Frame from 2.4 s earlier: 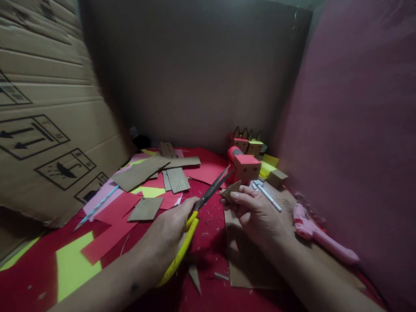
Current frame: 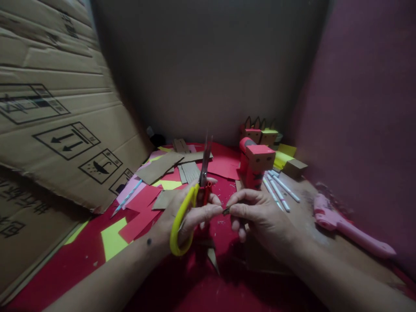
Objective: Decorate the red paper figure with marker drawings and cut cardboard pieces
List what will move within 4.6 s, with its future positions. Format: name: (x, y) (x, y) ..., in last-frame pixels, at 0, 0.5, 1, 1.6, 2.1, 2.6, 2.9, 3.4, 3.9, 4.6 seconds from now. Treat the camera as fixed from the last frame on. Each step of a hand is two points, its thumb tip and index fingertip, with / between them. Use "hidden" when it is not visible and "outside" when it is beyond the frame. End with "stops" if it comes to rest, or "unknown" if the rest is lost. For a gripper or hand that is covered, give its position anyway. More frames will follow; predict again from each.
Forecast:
scissors with yellow and red handles: (201, 186) (213, 204) (206, 196) (204, 194) (206, 196) (210, 201) (212, 204) (211, 205) (211, 209) (205, 195)
small brown cardboard cutout: (226, 211) (222, 210) (229, 206) (226, 206) (225, 204) (238, 186) (245, 184) (246, 182) (247, 182) (225, 204)
left hand: (224, 206)/(220, 193) (218, 215)/(221, 194) (223, 217)/(220, 189) (225, 208)/(221, 189) (223, 207)/(221, 189) unknown
right hand: (227, 206)/(228, 207) (219, 208)/(223, 213) (221, 213)/(226, 210) (223, 212)/(229, 208) (224, 212)/(227, 205) (238, 191)/(240, 186) (240, 188)/(241, 184) (242, 187)/(242, 182) (241, 190)/(243, 183) (231, 211)/(218, 211)

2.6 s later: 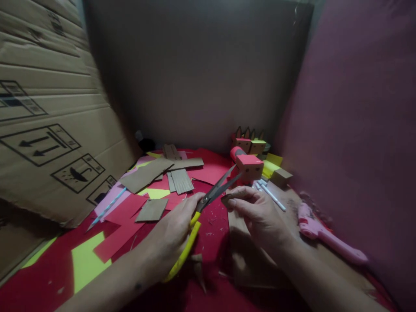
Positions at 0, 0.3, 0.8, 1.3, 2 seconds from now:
small brown cardboard cutout: (228, 198) (234, 196) (236, 193) (236, 194) (214, 217)
right hand: (227, 204)/(229, 198) (230, 200)/(231, 196) (232, 199)/(232, 194) (231, 202)/(233, 195) (219, 225)/(206, 226)

